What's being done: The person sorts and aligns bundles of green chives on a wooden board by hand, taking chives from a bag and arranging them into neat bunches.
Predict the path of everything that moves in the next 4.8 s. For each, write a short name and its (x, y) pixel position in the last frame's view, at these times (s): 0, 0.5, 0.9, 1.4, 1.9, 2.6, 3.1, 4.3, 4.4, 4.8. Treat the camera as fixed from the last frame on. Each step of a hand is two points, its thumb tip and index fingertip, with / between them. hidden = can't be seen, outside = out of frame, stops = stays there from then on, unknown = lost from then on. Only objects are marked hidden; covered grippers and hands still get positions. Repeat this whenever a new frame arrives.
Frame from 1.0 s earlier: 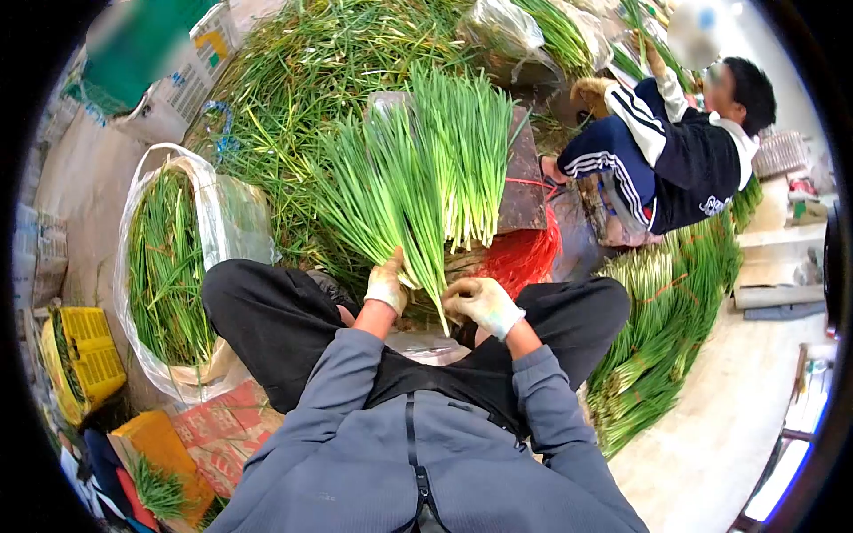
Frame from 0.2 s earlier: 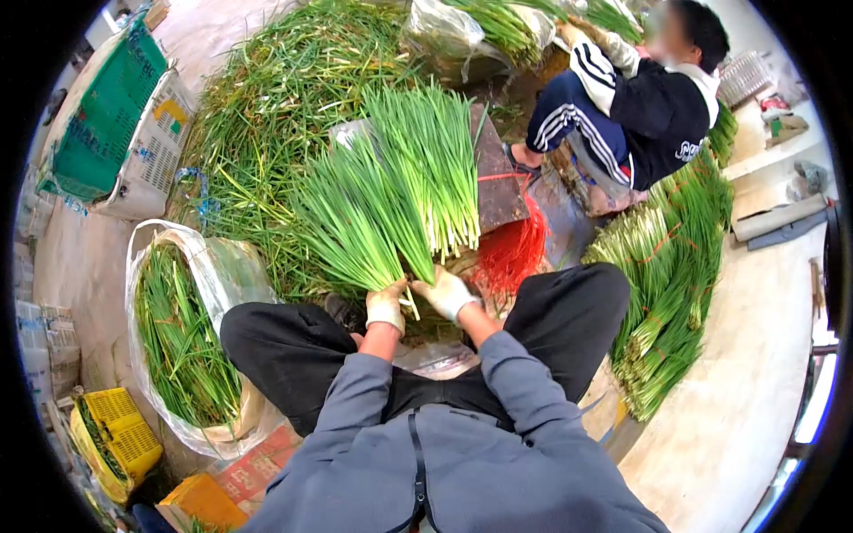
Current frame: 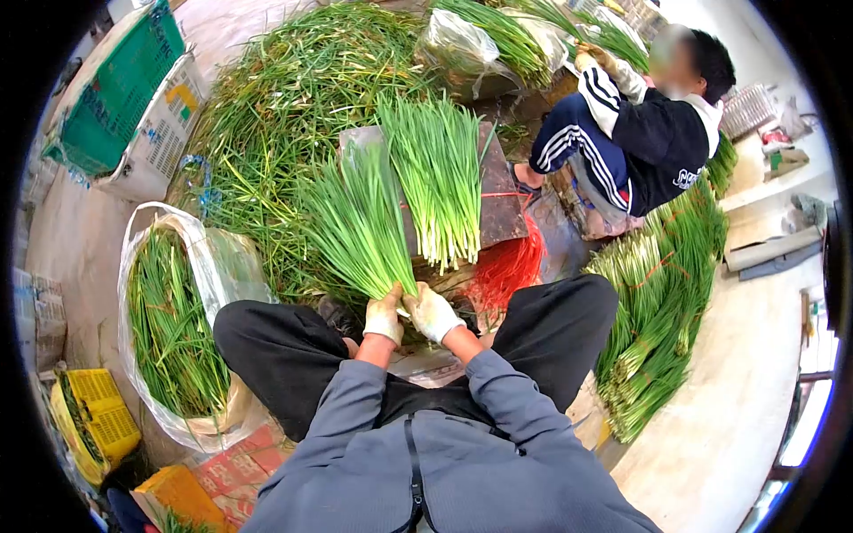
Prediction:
bunch of green chives: (369, 229) (368, 211) (388, 220) (377, 228) (332, 245) (389, 205) (397, 199) (404, 204) stops
left hand: (401, 286)/(397, 284) (405, 286)/(403, 280) (402, 280)/(413, 286) (406, 276)/(410, 274) (382, 287)/(381, 275) (423, 313)/(423, 286) (421, 311)/(419, 285) (425, 317)/(423, 290) stops
right hand: (408, 299)/(414, 294) (412, 297)/(404, 284) (411, 296)/(406, 286) (404, 313)/(412, 279) (410, 338)/(404, 302) (416, 136)/(414, 127) (445, 179)/(437, 171) (418, 171)/(421, 152) stops

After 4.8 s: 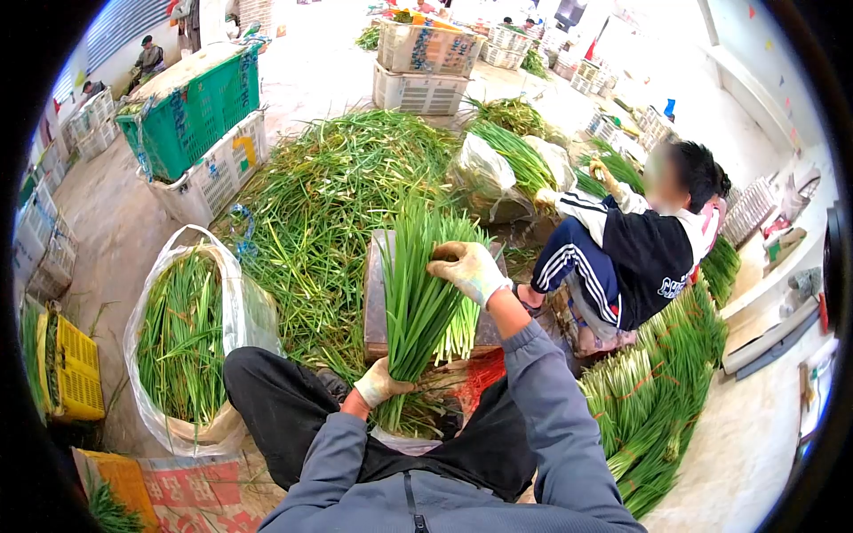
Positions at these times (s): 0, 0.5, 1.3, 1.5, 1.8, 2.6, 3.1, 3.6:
bunch of green chives: (417, 293) (398, 295) (447, 248) (452, 260) (451, 269) stops
left hand: (417, 387)/(420, 368) (404, 379)/(407, 360) (462, 292)/(428, 275) (461, 291)/(425, 274) (436, 302)/(421, 287) stops
right hand: (433, 267)/(438, 254) (487, 244)/(483, 245) (484, 341)/(502, 328) (491, 329)/(510, 320) (464, 316)/(482, 302) (471, 318)/(486, 305) (447, 266)/(448, 263) (486, 251)/(482, 251)

